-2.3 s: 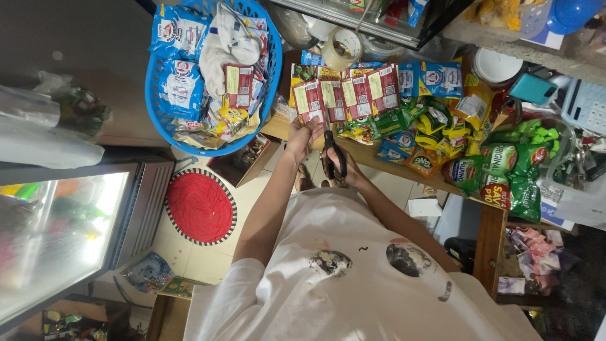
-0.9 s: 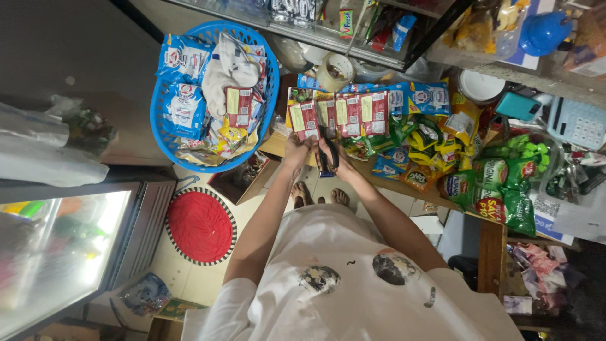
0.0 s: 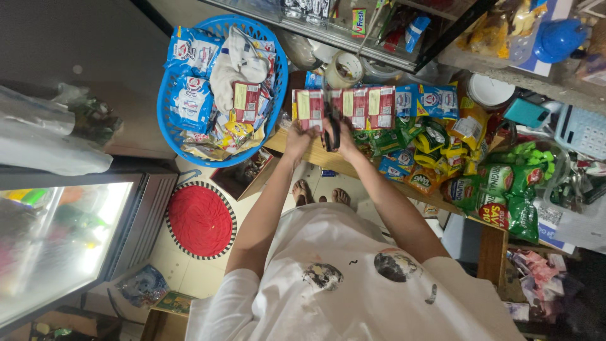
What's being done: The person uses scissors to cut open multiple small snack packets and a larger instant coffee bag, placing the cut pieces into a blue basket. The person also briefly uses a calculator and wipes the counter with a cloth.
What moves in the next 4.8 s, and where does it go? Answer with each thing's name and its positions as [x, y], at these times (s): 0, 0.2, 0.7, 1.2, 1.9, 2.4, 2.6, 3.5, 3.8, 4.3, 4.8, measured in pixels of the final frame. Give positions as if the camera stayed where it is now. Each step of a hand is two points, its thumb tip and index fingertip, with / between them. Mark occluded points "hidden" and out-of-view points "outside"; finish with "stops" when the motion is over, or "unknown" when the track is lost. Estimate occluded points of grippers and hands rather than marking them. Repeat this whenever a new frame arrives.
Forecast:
black-handled scissors: [330, 123] [334, 123] [353, 165] [345, 165] [341, 161] [341, 162] [340, 162] [344, 156] [343, 155] [346, 150] [350, 144]
maroon and yellow sauce sachet: [308, 109] [279, 97] [241, 90] [241, 90] [241, 90] [241, 90] [241, 90] [241, 90] [241, 90] [241, 90] hidden
maroon and yellow sauce sachet: [334, 104] [325, 110] [325, 110] [318, 107] [319, 111] [321, 111] [321, 110] [325, 117] [325, 118] [327, 120] [244, 91]
left hand: [318, 126]/[313, 118] [290, 111]/[282, 108] [324, 135]/[324, 140] [309, 126]/[311, 128] [323, 129]/[327, 127] [324, 131]/[324, 128] [325, 130]/[326, 128] [330, 134]/[327, 138] [330, 137]/[326, 140] [332, 139]/[326, 141] [324, 132]/[319, 126]
right hand: [325, 119]/[322, 125] [328, 120]/[326, 126] [352, 165]/[347, 177] [347, 165]/[334, 175] [344, 159]/[329, 166] [342, 163]/[329, 165] [339, 163]/[331, 163] [346, 155]/[333, 163] [345, 155]/[334, 163] [345, 149]/[335, 157] [348, 147]/[343, 152]

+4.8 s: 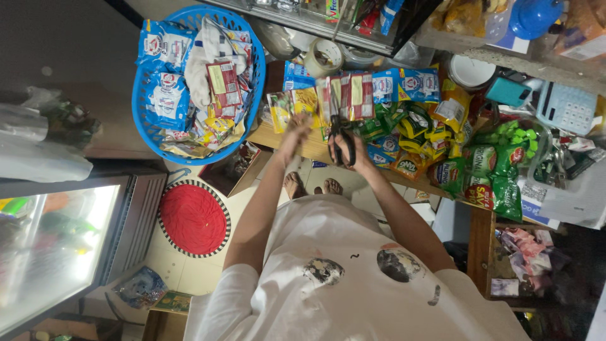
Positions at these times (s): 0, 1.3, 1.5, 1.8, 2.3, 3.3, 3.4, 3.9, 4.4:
black-handled scissors: [339, 133] [353, 136] [353, 123] [377, 80] [359, 124] [354, 131] [354, 133] [347, 132] [353, 129]
maroon and yellow sauce sachet: [336, 98] [320, 129] [319, 116] [329, 64] [317, 125] [319, 139] [318, 139] [314, 142] [236, 57]
strip of yellow oyster sauce sachets: [360, 97] [337, 111] [341, 96] [325, 101] [334, 89] [330, 90] [330, 90] [333, 96] [333, 96]
left hand: [312, 122]/[306, 117] [319, 119]/[336, 98] [320, 106]/[339, 80] [320, 46]/[355, 9] [316, 119]/[327, 87] [318, 133]/[327, 101] [318, 133]/[327, 102] [315, 134]/[322, 105] [240, 68]/[222, 42]
right hand: [337, 136]/[332, 141] [348, 147]/[347, 144] [349, 141]/[348, 134] [363, 114]/[375, 72] [352, 139]/[349, 128] [350, 146]/[354, 139] [350, 147]/[353, 139] [345, 144]/[341, 140] [347, 134]/[354, 141]

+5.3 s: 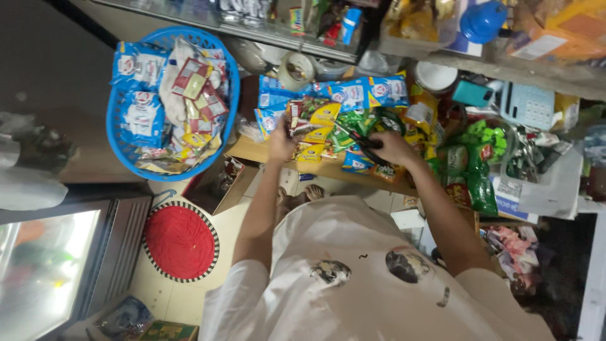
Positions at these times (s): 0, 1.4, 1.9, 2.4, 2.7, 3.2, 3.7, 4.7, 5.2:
black-handled scissors: [361, 142] [376, 87] [400, 129] [441, 103] [444, 99] [402, 116] [347, 121] [295, 93] [299, 84]
strip of yellow oyster sauce sachets: [313, 123] [316, 114] [315, 124] [338, 92] [353, 71] [319, 114] [312, 125] [306, 136] [298, 130]
left hand: [303, 134]/[295, 112] [305, 130]/[298, 93] [314, 125]/[303, 80] [343, 69]/[332, 25] [347, 76]/[338, 24] [323, 103]/[312, 56] unknown
right hand: [364, 152]/[369, 145] [361, 125]/[365, 109] [398, 153]/[391, 140] [426, 136]/[413, 103] [429, 130]/[417, 96] [395, 121]/[387, 124] [344, 137]/[349, 131] [305, 103]/[305, 90] [444, 61]/[451, 59]

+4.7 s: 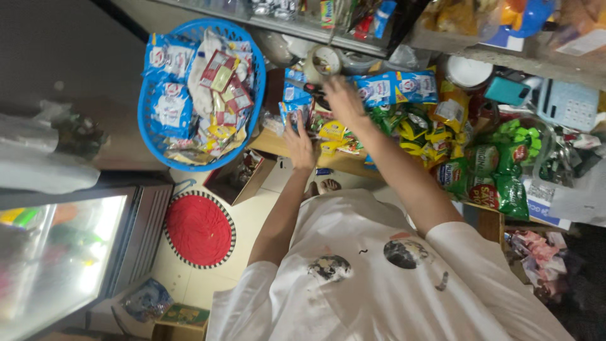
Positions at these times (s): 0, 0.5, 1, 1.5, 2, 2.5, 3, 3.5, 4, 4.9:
black-handled scissors: [312, 89] [323, 81] stops
strip of yellow oyster sauce sachets: [327, 133] [315, 127] [327, 120] [318, 110] [349, 102] [393, 108] [372, 119] [343, 114] stops
orange Crossini snack pack: hidden hidden hidden [483, 221] [457, 202] [469, 109] stops
light blue calculator: [569, 104] [569, 104] [569, 104] [569, 104] [569, 104] [569, 104] [561, 107] [486, 123] [346, 160] [324, 157]
left hand: [318, 143]/[300, 112] [310, 138]/[316, 115] [328, 137]/[329, 109] [322, 152]/[340, 126] [355, 122]/[359, 118] [417, 142]/[420, 120] [397, 155]/[381, 133] [437, 150]/[432, 135] [318, 165]/[311, 147] [319, 182]/[284, 154]
right hand: [326, 99]/[327, 86] [475, 56]/[483, 53] unknown

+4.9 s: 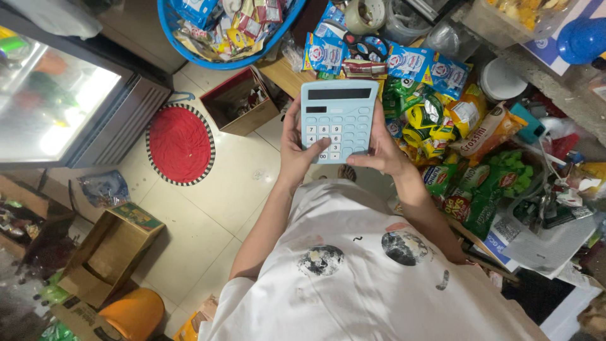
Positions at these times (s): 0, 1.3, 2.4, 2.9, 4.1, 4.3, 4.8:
strip of yellow oyster sauce sachets: [365, 70] [365, 70] [365, 70] [365, 70] [376, 102] [366, 108] [356, 107]
light blue calculator: [338, 121] [355, 122] [568, 165] [576, 169] [593, 153] stops
left hand: [328, 142]/[302, 96] [305, 118]/[322, 93] [391, 134]/[397, 113] [381, 134]/[384, 115] [336, 142]/[336, 127] [353, 135]/[353, 130] [346, 122]/[341, 125]
right hand: [349, 159]/[366, 90] [378, 141]/[385, 96] outside/[597, 165] outside [386, 115]/[405, 102] [391, 99]/[405, 90] [381, 70]/[385, 50]

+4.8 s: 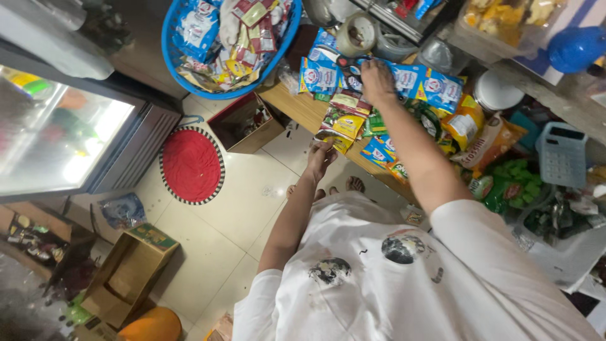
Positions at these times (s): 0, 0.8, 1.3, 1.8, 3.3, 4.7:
black-handled scissors: [352, 68] [368, 163] [378, 124] [388, 137] [413, 120] [413, 120]
strip of yellow oyster sauce sachets: [344, 120] [366, 83] [361, 97] [369, 96] [414, 72] [519, 164]
left hand: [333, 137]/[329, 140] [343, 83]/[354, 74] [333, 98]/[344, 98] [335, 93]/[353, 97] [396, 101]/[408, 76] [474, 266]/[503, 270]
right hand: [363, 83]/[365, 64] [371, 175]/[371, 167] [377, 126]/[383, 122] [393, 135]/[402, 121] [553, 89]/[547, 69] [491, 261]/[480, 231]

